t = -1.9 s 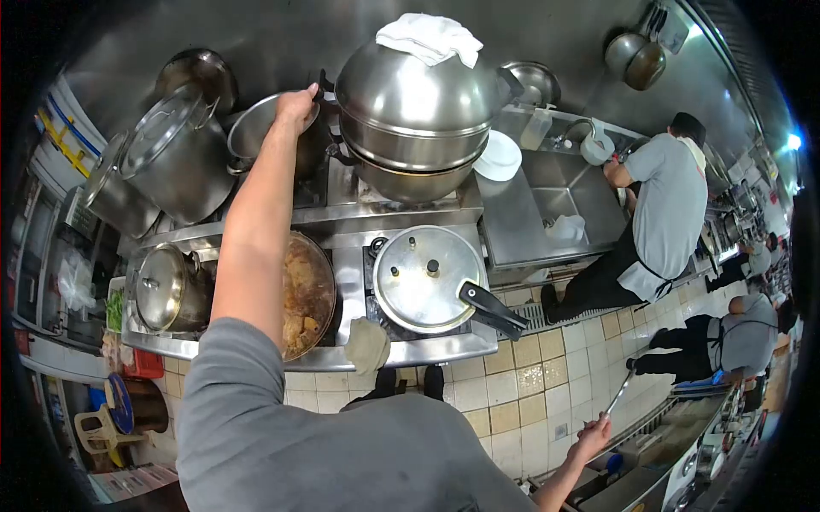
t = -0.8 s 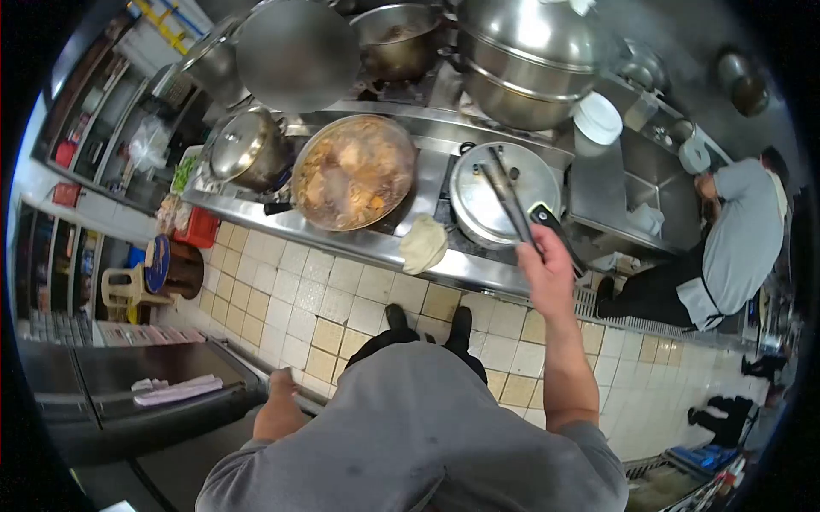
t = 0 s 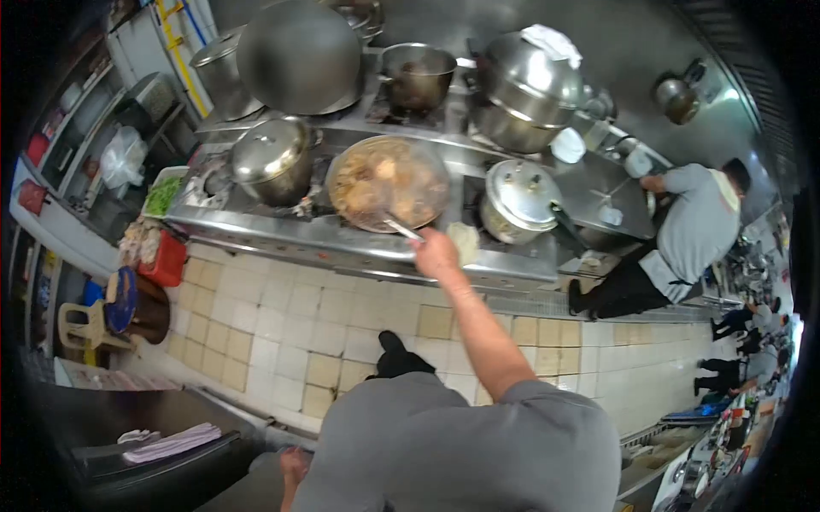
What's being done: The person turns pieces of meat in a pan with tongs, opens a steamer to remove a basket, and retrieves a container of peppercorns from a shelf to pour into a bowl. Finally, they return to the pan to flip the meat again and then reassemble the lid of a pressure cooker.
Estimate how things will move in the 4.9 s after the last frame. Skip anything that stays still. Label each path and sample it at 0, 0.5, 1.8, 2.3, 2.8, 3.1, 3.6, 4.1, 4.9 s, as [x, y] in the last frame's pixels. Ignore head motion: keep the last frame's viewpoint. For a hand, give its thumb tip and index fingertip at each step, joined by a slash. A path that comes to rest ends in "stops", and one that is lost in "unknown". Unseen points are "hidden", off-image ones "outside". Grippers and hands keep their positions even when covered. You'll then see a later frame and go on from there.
metal tongs: [401, 228] [385, 207] [367, 205] [377, 221] [377, 211] [378, 206] [382, 214] [374, 213] [381, 202]
large browned meat piece: [363, 198] [363, 198] [370, 184] [373, 193] stops
left hand: [300, 444]/[299, 442] [277, 354]/[272, 347] [316, 214]/[319, 198] [317, 214]/[319, 197] [316, 215]/[319, 198] [317, 215]/[319, 198] [316, 215]/[319, 198] [316, 214]/[319, 197] [176, 149]/[202, 93]
right hand: [411, 238]/[419, 236] [394, 214]/[405, 217] [374, 214]/[365, 218] [384, 228]/[371, 231] [377, 228]/[389, 220] [376, 221]/[385, 227] [380, 225]/[389, 230] [377, 221]/[383, 225] [381, 219]/[392, 214]

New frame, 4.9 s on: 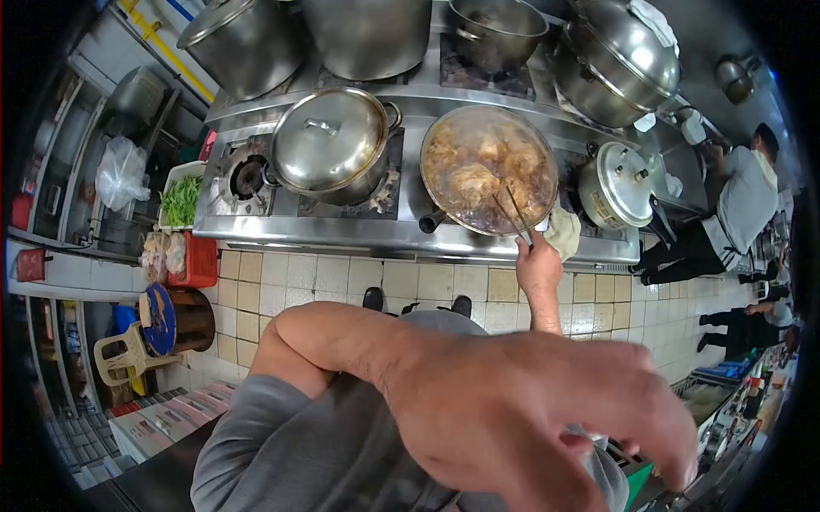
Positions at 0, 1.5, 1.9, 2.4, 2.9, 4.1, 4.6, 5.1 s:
metal tongs: [515, 215] [593, 214] [578, 193] hidden hidden hidden hidden hidden
left hand: outside/[707, 469] [402, 273]/[400, 237] [364, 349]/[340, 336] outside unknown
right hand: [520, 238]/[528, 229] [581, 230]/[586, 232] [573, 217]/[581, 211] [427, 326]/[414, 316] [417, 406]/[400, 405] [443, 412]/[428, 402] [489, 483]/[470, 480] [479, 489]/[458, 485]

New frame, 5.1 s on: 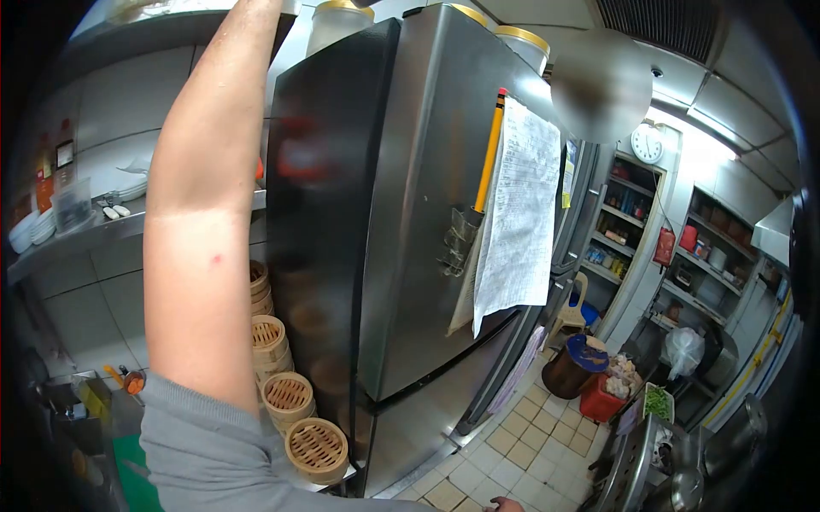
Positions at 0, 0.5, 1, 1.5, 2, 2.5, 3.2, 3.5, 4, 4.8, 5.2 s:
translucent plastic peppercorn container: hidden hidden [607, 482] outside [604, 507] [572, 494] [532, 505] [527, 506] [512, 505] [535, 504] [540, 505]
yellow container lid: hidden hidden [600, 466] [607, 499] [600, 491] [573, 468] [542, 460] [528, 463] [512, 461] [548, 467] [560, 467]
left hand: outside [408, 96]/[398, 68] [589, 490]/[597, 477] [614, 504]/[622, 497] [610, 485]/[597, 493] [577, 458]/[575, 470] [552, 463]/[540, 466] [544, 469]/[526, 467] [531, 466]/[510, 463] [559, 470]/[544, 476] [567, 470]/[553, 477]
right hand: [482, 507]/[491, 497] [602, 458]/[619, 414] [618, 484]/[596, 472] outside/[603, 507] outside/[604, 505] [594, 507]/[583, 496] [583, 482]/[579, 482] [519, 511]/[516, 511] [518, 501]/[509, 501] [516, 510]/[510, 506] [548, 497]/[545, 498]

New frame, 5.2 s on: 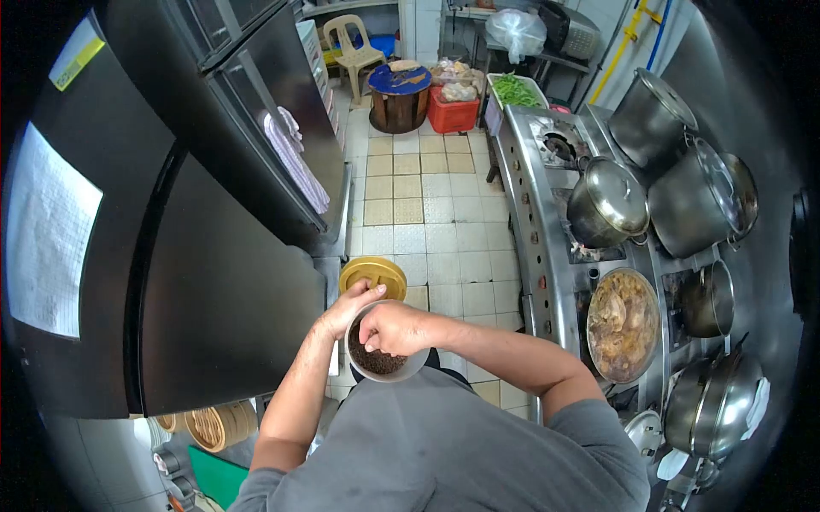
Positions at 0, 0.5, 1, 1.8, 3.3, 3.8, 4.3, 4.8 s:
translucent plastic peppercorn container: [386, 344] [379, 341] [384, 338] [413, 333] hidden hidden hidden hidden
yellow container lid: [373, 279] [371, 279] [366, 265] [392, 298] hidden hidden hidden hidden
left hand: [382, 280]/[378, 292] [376, 278]/[378, 286] [374, 270]/[357, 252] [411, 343]/[392, 303] unknown
right hand: [373, 344]/[372, 344] [467, 251]/[471, 276] [353, 297]/[357, 311] [364, 303]/[376, 318] unknown

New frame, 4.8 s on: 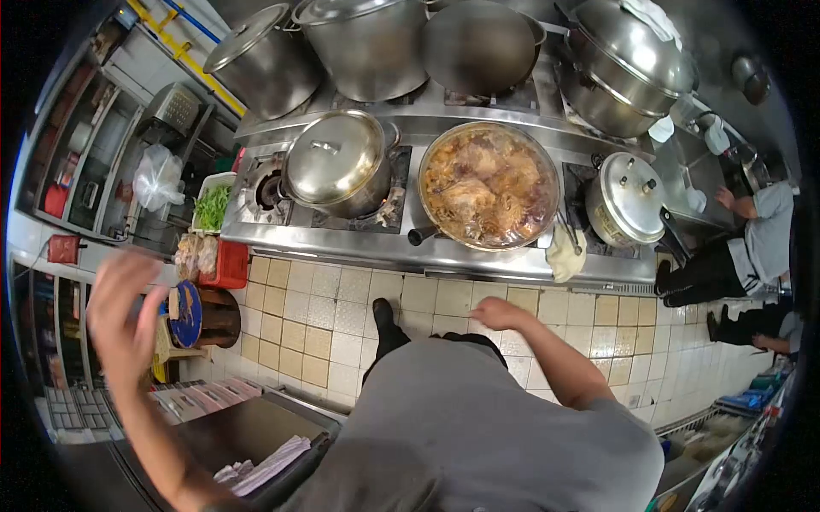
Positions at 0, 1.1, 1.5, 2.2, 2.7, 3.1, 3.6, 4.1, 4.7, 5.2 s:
metal tongs: [570, 230] [570, 230] [570, 230] [570, 230] [570, 230] [570, 230] [570, 230] [568, 227] [569, 258] [514, 214]
domed steel pot lid: [333, 156] [253, 130] [291, 143] [328, 156] [336, 157] stops
left hand: [157, 287]/[149, 267] [222, 122]/[224, 115] [270, 133]/[272, 125] [318, 146]/[323, 141] [324, 148]/[329, 139] [319, 145]/[325, 136] [320, 146]/[329, 139] [433, 252]/[427, 234] [421, 243]/[418, 224] [419, 243]/[416, 225]
right hand: [467, 311]/[480, 317] [315, 141]/[320, 127] [320, 182]/[318, 163] [446, 457]/[448, 460] [551, 392]/[556, 389] [525, 366]/[536, 361] [578, 257]/[595, 244] [573, 241]/[580, 226] [571, 281]/[577, 260] [530, 228]/[536, 216]

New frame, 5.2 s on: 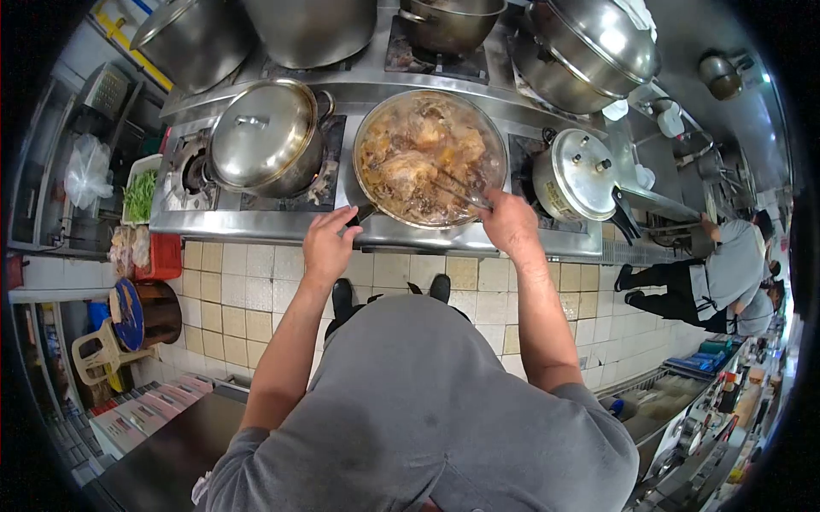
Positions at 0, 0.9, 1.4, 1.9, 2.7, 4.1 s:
metal tongs: [461, 192] [474, 204] [502, 152] [433, 197] [398, 175] [503, 179]
large browned meat piece: [409, 170] [409, 170] [409, 170] [409, 169] [397, 151] [400, 152]
right hand: [480, 209]/[486, 195] [487, 223]/[493, 222] [513, 167]/[520, 169] [454, 204]/[455, 205] [418, 180]/[419, 182] [513, 181]/[517, 185]

